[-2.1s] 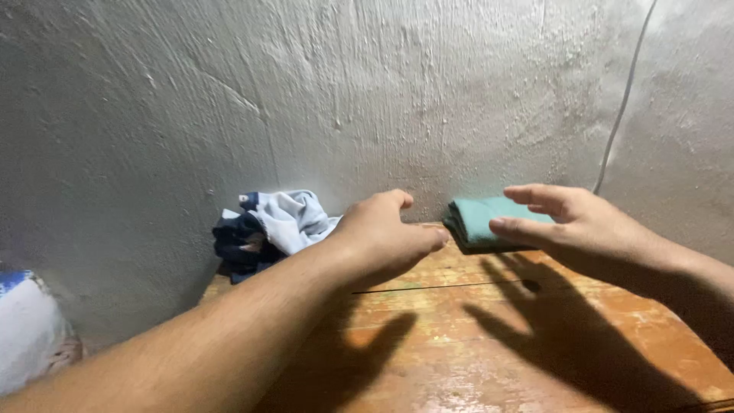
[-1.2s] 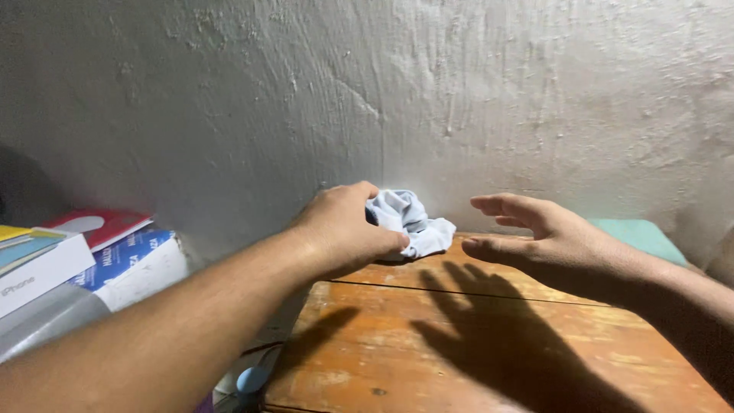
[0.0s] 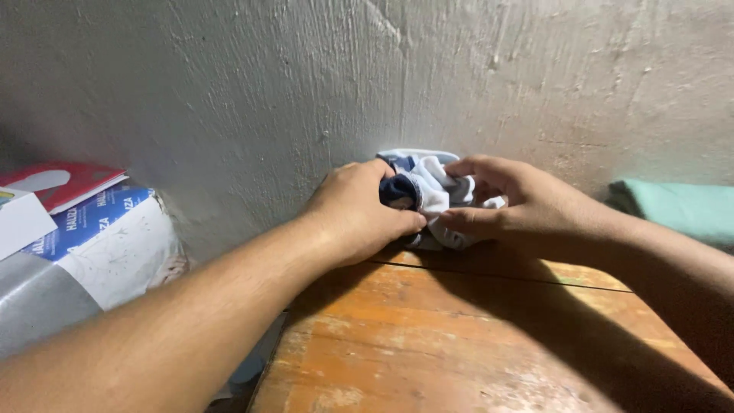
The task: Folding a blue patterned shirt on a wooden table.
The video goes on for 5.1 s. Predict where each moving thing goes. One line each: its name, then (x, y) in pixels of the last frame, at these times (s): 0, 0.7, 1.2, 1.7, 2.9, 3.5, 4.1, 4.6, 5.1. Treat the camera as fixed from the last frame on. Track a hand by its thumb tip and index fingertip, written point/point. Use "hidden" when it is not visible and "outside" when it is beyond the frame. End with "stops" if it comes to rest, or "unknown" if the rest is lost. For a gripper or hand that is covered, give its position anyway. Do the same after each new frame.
blue patterned shirt with pale inside: (431, 197) (691, 315) outside (691, 324) (652, 366) (572, 284) (567, 302) (537, 274) (586, 308)
left hand: (420, 224)/(393, 187) (576, 300)/(576, 264) (560, 199)/(540, 178) (504, 246)/(479, 208) (529, 290)/(563, 268) (425, 165)/(407, 141) (501, 298)/(495, 271) (483, 341)/(470, 292) (525, 256)/(529, 210)
right hand: (449, 219)/(442, 171) (699, 290)/(699, 284) outside outside (657, 278)/(634, 276) outside/(733, 221) (613, 298)/(586, 277) (553, 343)/(535, 316) (672, 238)/(659, 223)

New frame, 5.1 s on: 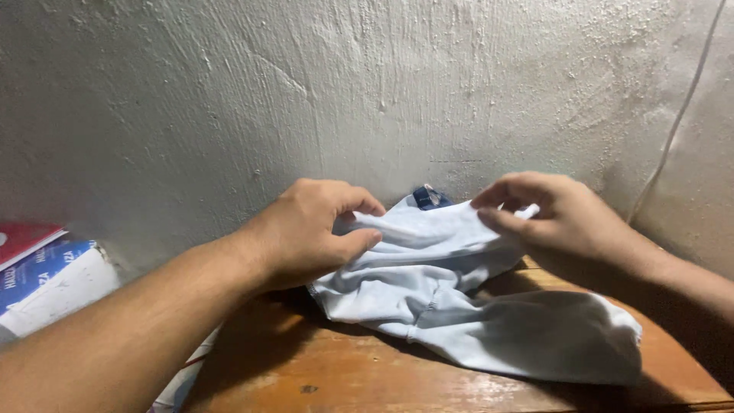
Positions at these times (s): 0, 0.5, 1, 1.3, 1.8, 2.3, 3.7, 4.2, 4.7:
blue patterned shirt with pale inside: (430, 275) (430, 279) (430, 279) (416, 249) (375, 283) (466, 265) (496, 272) (498, 283) (474, 286)
left hand: (374, 241)/(381, 209) (398, 218)/(398, 197) (281, 266)/(323, 241) (262, 304)/(293, 271) (298, 269)/(308, 259) (422, 208)/(426, 220) (441, 212)/(472, 239) (458, 221)/(458, 218) (468, 157)/(464, 157)
right hand: (475, 217)/(476, 209) (459, 216)/(453, 204) (342, 285)/(333, 281) (298, 311)/(307, 285) (340, 269)/(355, 284) (462, 179)/(431, 222) (562, 228)/(536, 247) (521, 198)/(511, 202) (491, 198)/(441, 203)

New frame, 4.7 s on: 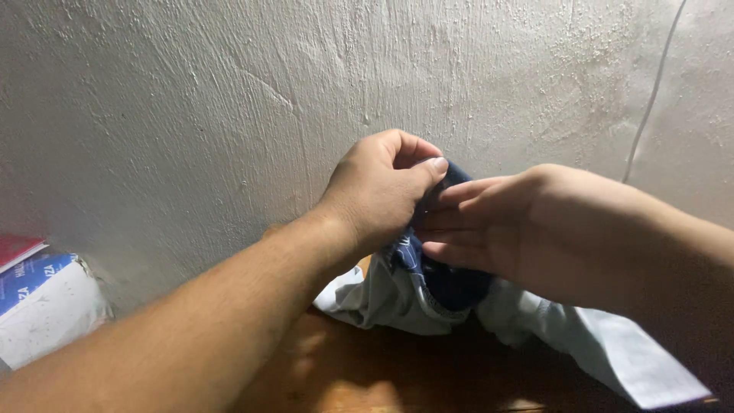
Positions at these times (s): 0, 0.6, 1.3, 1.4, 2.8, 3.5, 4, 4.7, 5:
blue patterned shirt with pale inside: (453, 289) (427, 269) (444, 255) (443, 256) (485, 259) (500, 335) (438, 295) (399, 267) (402, 267)
left hand: (442, 164)/(439, 165) (469, 186)/(474, 188) (431, 218)/(434, 216) (430, 214)/(431, 215) (423, 211)/(423, 191) (569, 313)/(524, 242) (430, 218)/(426, 206) (354, 204)/(350, 219) (358, 205)/(356, 208)
right hand: (463, 202)/(418, 207) (426, 180)/(403, 193) (453, 170)/(421, 193) (444, 169)/(418, 191) (486, 297)/(468, 302) (487, 318)/(471, 324) (407, 222)/(390, 228) (404, 215)/(372, 213) (418, 204)/(384, 208)

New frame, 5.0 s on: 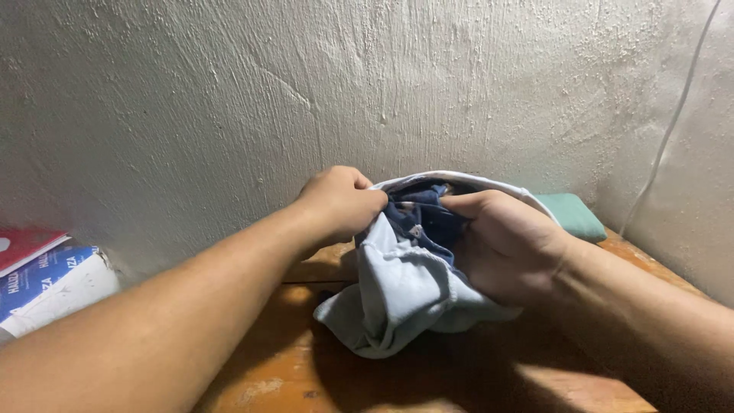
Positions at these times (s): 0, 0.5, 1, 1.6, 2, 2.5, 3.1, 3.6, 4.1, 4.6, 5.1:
blue patterned shirt with pale inside: (419, 264) (420, 296) (417, 283) (423, 255) (438, 270) (450, 234) (442, 223) (435, 228) (411, 221) (440, 252) (450, 258)
left hand: (376, 201)/(373, 205) (468, 193)/(484, 179) (393, 192)/(388, 191) (328, 203)/(326, 205) (376, 196)/(366, 188) (464, 216)/(450, 246) (388, 213)/(403, 215) (327, 195)/(360, 195) (299, 189)/(324, 198) (325, 204)/(327, 235) (357, 236)/(361, 262)
right hand: (437, 202)/(403, 205) (422, 207)/(397, 223) (426, 235)/(406, 248) (482, 168)/(450, 180) (492, 173)/(458, 191) (514, 158)/(475, 166) (521, 160)/(470, 168) (531, 165)/(486, 189) (563, 159)/(537, 183) (535, 205)/(569, 245) (524, 210)/(536, 209)

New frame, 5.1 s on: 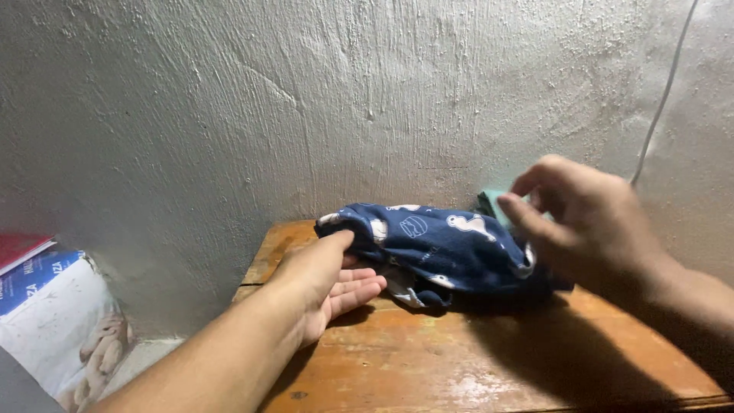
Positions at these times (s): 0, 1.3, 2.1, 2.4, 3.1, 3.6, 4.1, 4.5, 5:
blue patterned shirt with pale inside: (442, 252) (412, 237) (425, 238) (434, 253) (366, 253) (422, 270) (496, 258) (497, 252) (496, 248)
left hand: (348, 233)/(353, 259) (347, 225)/(350, 238) (304, 167)/(320, 183) (334, 188)/(336, 198) (327, 251)/(338, 257) (364, 230)/(352, 238) (440, 221)/(391, 202) (404, 227)/(402, 225) (380, 187)/(396, 187)
right hand: (514, 204)/(526, 202) (418, 272)/(428, 257) (520, 167)/(489, 185) (511, 191)/(500, 200) (353, 276)/(357, 236) (391, 216)/(393, 234) (486, 185)/(448, 201) (499, 170)/(464, 185) (502, 190)/(474, 209)

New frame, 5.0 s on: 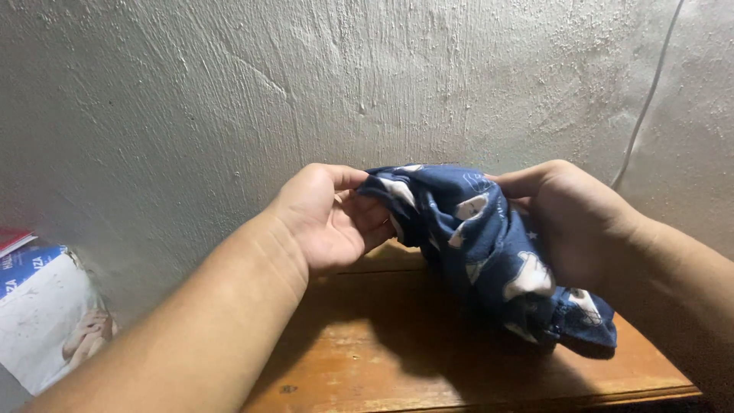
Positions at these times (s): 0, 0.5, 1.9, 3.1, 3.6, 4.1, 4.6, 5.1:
blue patterned shirt with pale inside: (482, 241) (456, 248) (457, 308) (452, 268) (453, 277) (457, 281) (454, 269) (451, 260)
left hand: (368, 179)/(384, 180) (394, 172)/(410, 191) (458, 164)/(456, 167) (444, 149)/(422, 173) (436, 156)/(432, 171) (464, 178)/(461, 197) (428, 216)/(409, 227) (387, 236)/(369, 209)
right hand: (488, 183)/(461, 202) (497, 188)/(479, 202) (421, 183)/(407, 185) (436, 150)/(411, 165) (420, 185)/(397, 204) (412, 196)/(402, 219) (447, 172)/(405, 203) (445, 174)/(412, 201)

